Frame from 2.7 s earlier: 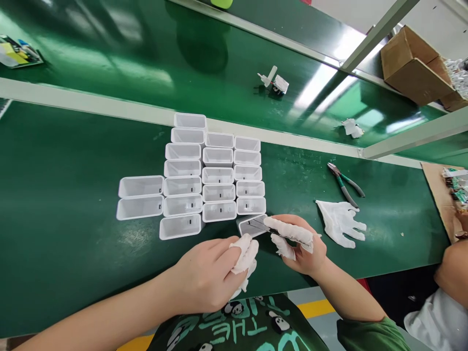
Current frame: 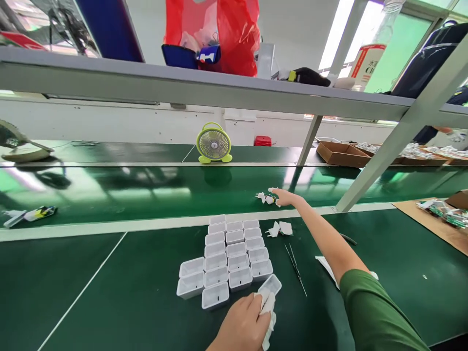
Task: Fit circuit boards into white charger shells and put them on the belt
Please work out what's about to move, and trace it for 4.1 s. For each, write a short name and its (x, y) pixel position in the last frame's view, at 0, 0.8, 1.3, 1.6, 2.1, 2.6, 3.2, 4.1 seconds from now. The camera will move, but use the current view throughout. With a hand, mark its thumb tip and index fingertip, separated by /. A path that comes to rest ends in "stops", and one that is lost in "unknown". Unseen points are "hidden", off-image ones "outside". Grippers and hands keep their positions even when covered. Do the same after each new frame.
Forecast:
white charger shell: (271, 287) (271, 287) (271, 287) (271, 296) (269, 296) (272, 318) (275, 317) (270, 313)
circuit board with white plug: (265, 198) (271, 201) (277, 204) (282, 258) (284, 269) (275, 278) (308, 310) (297, 310)
left hand: (268, 319)/(267, 316) (260, 315)/(264, 308) (253, 314)/(262, 306) (252, 322)/(263, 318) (265, 314)/(260, 302) (265, 328)/(266, 316) (274, 331)/(272, 286) (276, 327)/(272, 277)

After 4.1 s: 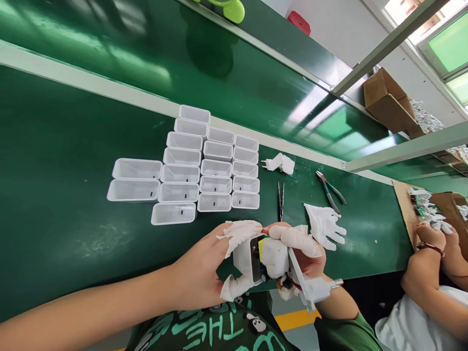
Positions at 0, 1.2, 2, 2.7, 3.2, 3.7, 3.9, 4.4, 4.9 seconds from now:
white charger shell: (249, 258) (248, 260) (262, 302) (260, 258) (263, 261) (266, 258) (265, 260) (257, 256) (282, 259)
circuit board with white plug: (282, 261) hidden outside (260, 260) (263, 258) (263, 255) (265, 256) (260, 248) (276, 252)
left hand: (250, 268)/(267, 226) (249, 271)/(263, 232) (237, 305)/(272, 235) (237, 246)/(235, 258) unknown

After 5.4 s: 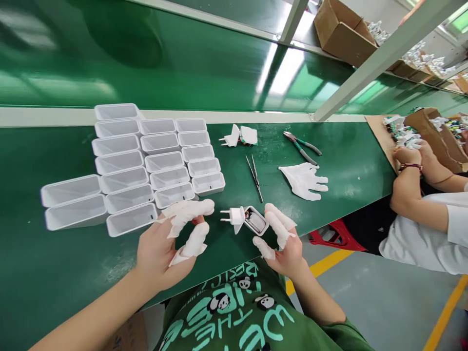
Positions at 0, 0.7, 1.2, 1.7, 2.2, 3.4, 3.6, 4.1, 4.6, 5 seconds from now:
white charger shell: (255, 220) (251, 223) (225, 241) (225, 234) (270, 82) (156, 47) stops
circuit board with white plug: (241, 136) (241, 136) (241, 136) (241, 136) (241, 136) (292, 144) (297, 205) (286, 242) (279, 241) (258, 245)
circuit board with white plug: (245, 217) (243, 215) (218, 211) (220, 208) (262, 71) (133, 19) stops
white charger shell: (208, 183) (208, 183) (208, 183) (208, 183) (208, 183) (231, 212) (228, 214) (226, 219) (227, 224) (224, 241)
left hand: (198, 222)/(214, 207) (213, 230)/(226, 215) (223, 253)/(224, 232) (221, 246)/(223, 229) (196, 215)/(207, 213) (234, 226)/(224, 216) (226, 223)/(228, 202) (220, 228)/(221, 196) (230, 233)/(222, 201) (225, 245)/(229, 215)
right hand: (258, 237)/(268, 215) (258, 231)/(260, 222) (245, 231)/(231, 225) (244, 227)/(228, 230) (270, 87)/(278, 69) (274, 161)/(279, 113) (316, 211)/(290, 176) (296, 263)/(272, 217) (281, 262)/(268, 213) (263, 277)/(253, 216)

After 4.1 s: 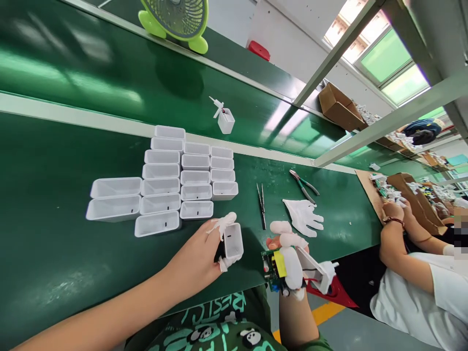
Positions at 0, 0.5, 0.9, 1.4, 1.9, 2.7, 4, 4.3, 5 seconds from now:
circuit board with white plug: (294, 268) (288, 266) (272, 266) (269, 266) (266, 267) (251, 268) (233, 247) (231, 244) (248, 240)
white charger shell: (233, 241) (235, 245) (234, 261) (231, 263) (231, 265) (233, 263) (238, 254) (234, 254) (255, 245)
left hand: (225, 249)/(235, 218) (235, 255)/(237, 222) (232, 266)/(247, 236) (235, 268)/(251, 235) (234, 268)/(251, 237) (236, 270)/(251, 232) unknown
right hand: (300, 290)/(282, 244) (287, 288)/(279, 240) (273, 298)/(267, 240) (258, 299)/(264, 240) (257, 296)/(261, 242) (245, 288)/(251, 236) (237, 259)/(235, 247) (235, 263)/(226, 253) (255, 264)/(266, 240)

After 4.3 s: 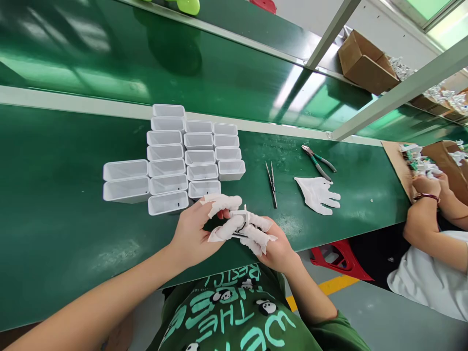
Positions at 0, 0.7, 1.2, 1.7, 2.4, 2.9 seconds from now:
circuit board with white plug: (243, 222) (259, 219) (284, 200) (246, 194) (271, 97) (262, 109)
white charger shell: (246, 231) (267, 223) (270, 225) (251, 224) (275, 109) (269, 109)
white charger shell: (204, 189) (204, 189) (204, 189) (204, 189) (208, 189) (230, 210)
circuit board with white plug: (371, 124) (371, 124) (371, 124) (371, 124) (371, 124) (315, 106)
left hand: (230, 213)/(237, 208) (217, 207)/(233, 212) (238, 242)/(240, 207) (232, 248)/(235, 206) (222, 203)/(227, 200) (229, 220)/(235, 227)
right hand: (247, 239)/(237, 230) (267, 241)/(277, 217) (276, 231)/(269, 212) (258, 218)/(235, 214) (275, 112)/(278, 101) (299, 117)/(306, 114)

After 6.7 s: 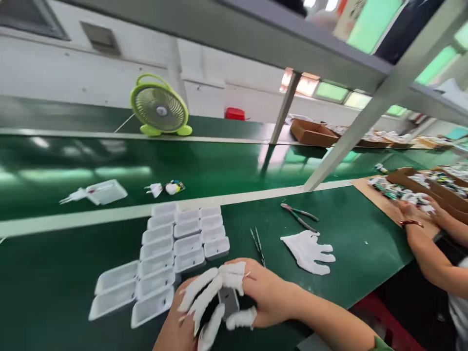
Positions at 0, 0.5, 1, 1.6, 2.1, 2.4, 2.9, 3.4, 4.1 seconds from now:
white charger shell: (229, 300) (217, 301) (222, 304) (221, 295) (217, 297) stops
right hand: (229, 326)/(217, 289) (230, 320)/(211, 306) (236, 322)/(223, 327) (237, 315)/(220, 321) (245, 294)/(223, 290) (245, 294)/(226, 296) (241, 296)/(230, 303) (245, 283)/(229, 282) (234, 337)/(214, 333)

